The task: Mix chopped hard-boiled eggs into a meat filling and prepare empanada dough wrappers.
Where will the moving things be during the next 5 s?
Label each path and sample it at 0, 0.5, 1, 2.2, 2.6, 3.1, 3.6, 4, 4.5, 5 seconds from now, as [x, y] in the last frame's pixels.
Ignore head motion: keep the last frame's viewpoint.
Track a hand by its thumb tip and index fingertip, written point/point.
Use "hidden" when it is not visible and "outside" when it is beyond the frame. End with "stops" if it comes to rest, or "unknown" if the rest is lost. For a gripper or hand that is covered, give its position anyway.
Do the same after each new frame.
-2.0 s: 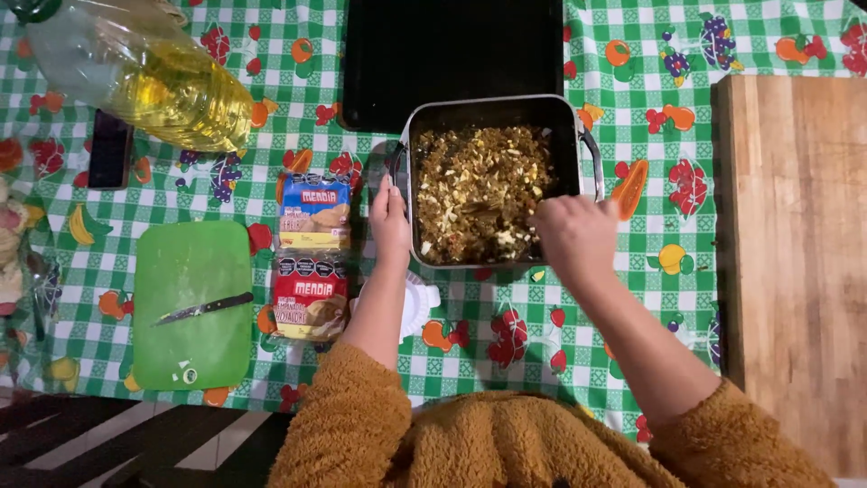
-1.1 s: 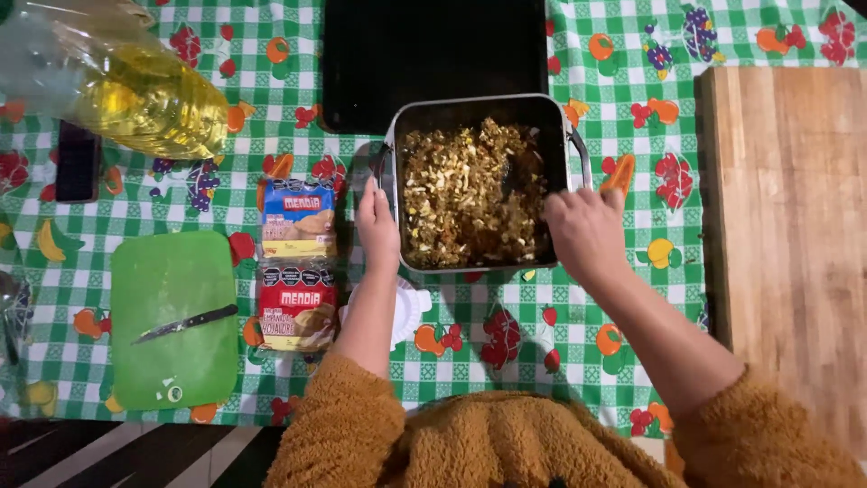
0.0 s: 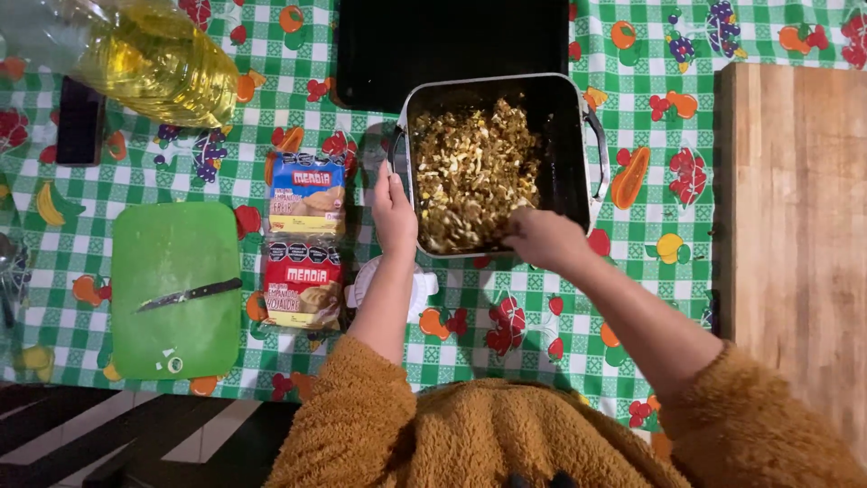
metal spoon: [499, 241] [543, 209] [569, 217] [541, 245] [535, 239] stops
red Mendia dough package wrapper: [302, 282] [302, 282] [302, 282] [302, 282] [302, 282] [293, 272] [313, 301] [406, 326] [549, 333] [551, 365]
white plastic empanada press: [405, 290] [405, 290] [403, 295] [452, 346] stops
left hand: [395, 176]/[387, 159] [397, 178]/[388, 163] [391, 252]/[383, 234] [384, 293]/[364, 280] [277, 259]/[264, 258] [282, 239]/[258, 233] [309, 274]/[317, 262] [404, 275]/[412, 285] [540, 319]/[536, 317] [550, 326]/[541, 324]
right hand: [508, 240]/[514, 230] [561, 212]/[572, 213] [585, 240]/[596, 234] [526, 248]/[534, 227] [512, 289]/[514, 278] [378, 304]/[383, 301] [364, 293]/[370, 288] [454, 285]/[446, 291] [555, 343]/[566, 354] [546, 374]/[565, 347]

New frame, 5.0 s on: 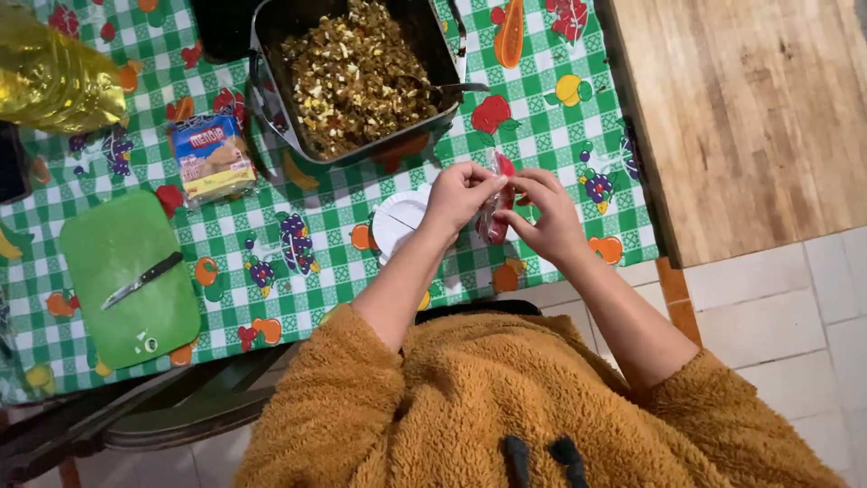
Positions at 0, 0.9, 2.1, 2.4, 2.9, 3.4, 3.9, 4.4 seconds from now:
red Mendia dough package wrapper: [497, 199] [495, 203] [495, 203] [495, 212] [518, 211] [519, 209] [540, 228] [499, 212]
stack of round dough discs: hidden hidden hidden [487, 196] [497, 207] [507, 218] [519, 234] [527, 217]
left hand: [500, 178]/[493, 182] [486, 192]/[487, 184] [487, 189]/[484, 189] [463, 183]/[460, 179] [511, 224]/[478, 173] [466, 190]/[464, 192] [520, 196]/[527, 176] [480, 177]/[483, 171]
right hand: [500, 214]/[507, 180] [496, 200]/[504, 189] [499, 215]/[496, 205] [533, 204]/[533, 201] [524, 247]/[526, 242] [541, 277]/[546, 268] [536, 222]/[561, 209] [563, 185]/[568, 182]

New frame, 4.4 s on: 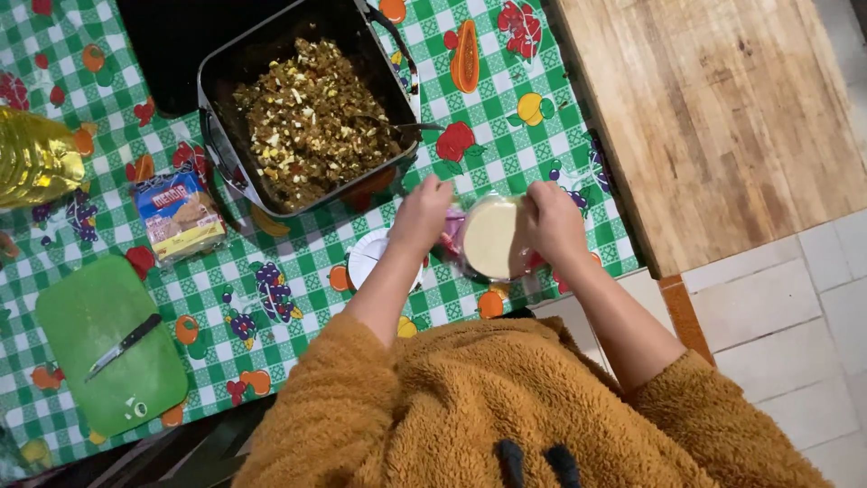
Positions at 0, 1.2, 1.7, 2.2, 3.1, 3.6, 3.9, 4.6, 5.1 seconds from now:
red Mendia dough package wrapper: [467, 236] [522, 172] [519, 155] [475, 235] [118, 219] [99, 331] [144, 299] stops
stack of round dough discs: [496, 237] [472, 214] [498, 204] [534, 183] [530, 247] [494, 219] [453, 237] [353, 256] [335, 282]
left hand: [446, 201]/[448, 195] [447, 195]/[435, 186] [485, 189]/[475, 173] [465, 236]/[467, 230] [21, 320]/[6, 318] [72, 400]/[76, 403] [265, 311]/[247, 283] [315, 263]/[318, 250] [299, 294]/[301, 283]
right hand: [527, 203]/[532, 200] [542, 166]/[569, 147] [501, 208]/[519, 179] [571, 170]/[554, 160] [540, 217]/[531, 213] [508, 189]/[502, 190] [460, 198]/[455, 198] outside outside

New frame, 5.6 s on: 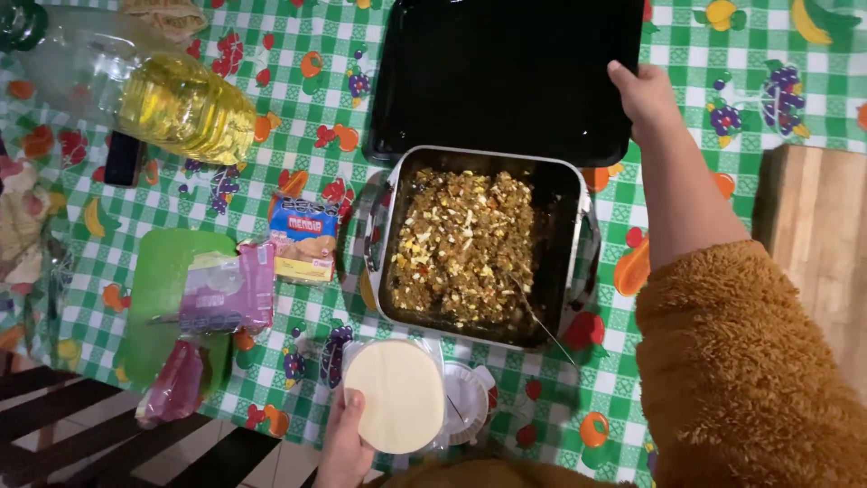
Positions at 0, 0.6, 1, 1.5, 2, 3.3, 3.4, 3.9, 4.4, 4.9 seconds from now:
stack of round dough discs: [394, 396] [393, 396] [395, 388] [393, 394] [392, 401] [481, 486] outside outside outside outside
black baking tray: [504, 76] [790, 264] [700, 376] [680, 382] [661, 403] stops
large wooden board: [820, 271] [820, 271] [820, 271] [820, 271] outside outside outside [829, 321] [848, 333] outside
left hand: [355, 393]/[366, 368] [352, 397]/[372, 359] [355, 385]/[379, 344] [354, 391]/[379, 348] [353, 400]/[380, 355] outside/[450, 437] outside/[461, 450] outside/[637, 452] outside outside
right hand: [612, 64]/[607, 76] [816, 352]/[833, 333] [675, 462]/[681, 450] outside outside outside/[792, 484] outside/[797, 487] outside outside outside

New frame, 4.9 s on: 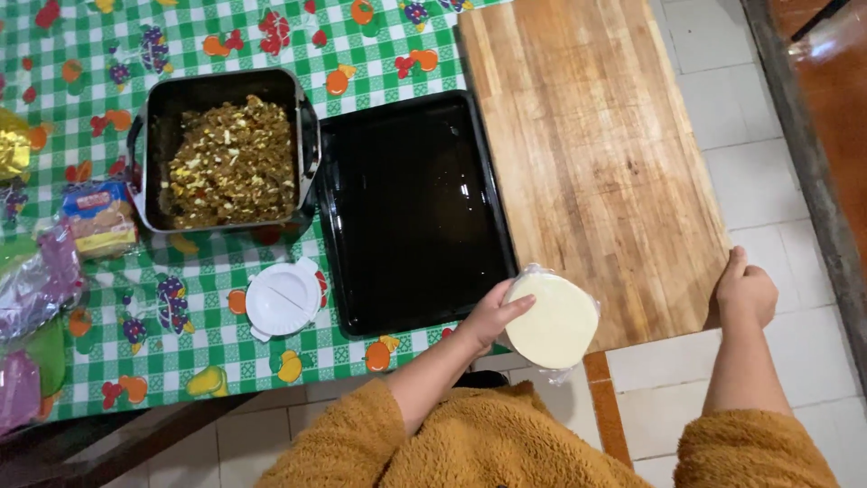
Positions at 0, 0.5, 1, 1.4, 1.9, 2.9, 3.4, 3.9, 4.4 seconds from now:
stack of round dough discs: [550, 320] [496, 305] [274, 349] [248, 348] [250, 354] [240, 333] [216, 319] [234, 323] [208, 326]
white plastic empanada press: [283, 300] [283, 300] [283, 300] [283, 300] [283, 300] [222, 312] [131, 357] stops
large wooden board: [593, 165] [265, 334] stops
left hand: [532, 297]/[534, 284] [474, 287]/[474, 276] [234, 355]/[247, 341] [219, 360]/[234, 347] [222, 365]/[234, 357] [202, 349]/[221, 333] [167, 337]/[195, 316] [190, 337]/[211, 313] [171, 338]/[197, 314]
right hand: [738, 250]/[735, 276] [705, 247]/[722, 250] [398, 239]/[399, 241] [338, 224]/[338, 234] [344, 269]/[346, 271] [309, 281]/[315, 259] [282, 278]/[274, 265] [194, 310]/[211, 249] [214, 282]/[208, 267]

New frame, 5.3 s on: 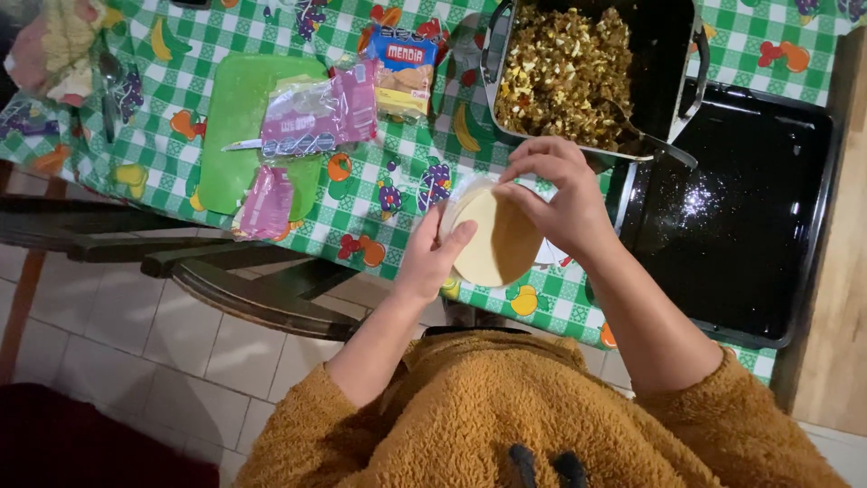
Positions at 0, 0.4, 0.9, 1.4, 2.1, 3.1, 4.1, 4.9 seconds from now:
stack of round dough discs: [493, 235] [487, 227] [486, 230] [474, 210] [283, 201] [363, 230] [436, 211] [439, 212]
clear plastic separator sheet: [485, 203] [479, 198] [480, 199] [473, 210] [464, 190] hidden hidden hidden
left hand: [469, 226]/[468, 203] [461, 218]/[461, 197] [470, 223]/[467, 200] [432, 203]/[448, 193] [236, 222]/[251, 194] [319, 245]/[331, 226] [414, 229]/[416, 215] [429, 230]/[418, 216]
right hand: [501, 193]/[508, 172] [505, 190]/[512, 178] [497, 193]/[503, 174] [492, 223]/[492, 209] [499, 202]/[501, 200] [389, 203]/[376, 176] [426, 252]/[437, 208] [441, 245]/[449, 227]

